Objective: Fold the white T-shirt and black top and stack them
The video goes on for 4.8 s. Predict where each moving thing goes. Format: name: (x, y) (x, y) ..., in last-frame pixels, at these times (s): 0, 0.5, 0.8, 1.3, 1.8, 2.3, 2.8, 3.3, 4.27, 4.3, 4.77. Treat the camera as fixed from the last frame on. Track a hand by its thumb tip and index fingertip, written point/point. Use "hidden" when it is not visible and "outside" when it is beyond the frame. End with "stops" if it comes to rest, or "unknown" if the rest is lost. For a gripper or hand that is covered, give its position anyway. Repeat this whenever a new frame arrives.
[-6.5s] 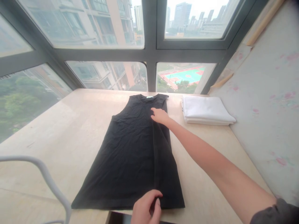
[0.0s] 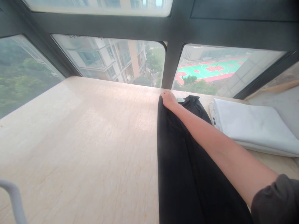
black sleeveless top: (189, 159) (187, 161) (187, 161) (187, 161) (193, 168) (201, 177) (217, 196) (217, 196) (217, 196) (217, 196) (194, 174)
right hand: (164, 97)/(161, 98) (183, 132)/(176, 121) outside outside outside outside outside outside outside outside outside

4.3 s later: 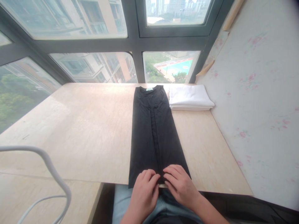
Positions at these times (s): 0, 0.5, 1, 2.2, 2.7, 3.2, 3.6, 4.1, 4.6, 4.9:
black sleeveless top: (155, 128) (154, 129) (154, 130) (155, 128) (154, 126) (152, 127) (152, 127) (154, 132) (153, 147) (152, 139)
left hand: (155, 184)/(160, 179) (156, 112)/(153, 109) (153, 107)/(152, 107) (166, 96)/(163, 91) (165, 89)/(161, 86) (147, 122)/(147, 116) (142, 182)/(147, 166) (129, 196)/(144, 189) (126, 173)/(129, 167) (135, 130)/(134, 128)
right hand: (169, 181)/(163, 178) (168, 178)/(163, 176) (168, 174)/(164, 174) unknown

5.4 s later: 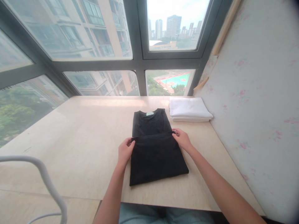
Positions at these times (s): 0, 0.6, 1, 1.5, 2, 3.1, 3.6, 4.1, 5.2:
black sleeveless top: (155, 151) (155, 146) (155, 146) (155, 146) (155, 146) (156, 155) (159, 163) (157, 146) (157, 152)
left hand: (133, 141)/(134, 138) (158, 151)/(157, 140) (154, 158)/(151, 145) (141, 173)/(142, 164) (146, 181)/(148, 170) (128, 194)/(137, 188) (125, 167)/(126, 166) (136, 131)/(135, 132) (142, 151)/(139, 153)
right hand: (174, 134)/(172, 130) (162, 148)/(160, 140) (166, 154)/(164, 143) (182, 165)/(178, 156) (179, 164)/(175, 163) (195, 180)/(182, 176) (194, 155)/(190, 154) (172, 126)/(172, 123) (175, 145)/(177, 150)

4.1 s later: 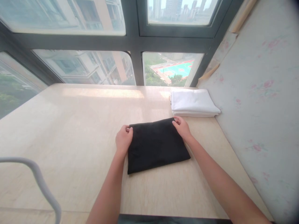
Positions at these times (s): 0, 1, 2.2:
black sleeveless top: (156, 144) (156, 152) (193, 98)
left hand: (131, 128)/(130, 129) (139, 153)/(135, 154) unknown
right hand: (173, 122)/(173, 118) (177, 145)/(179, 149) (220, 97)/(219, 93)

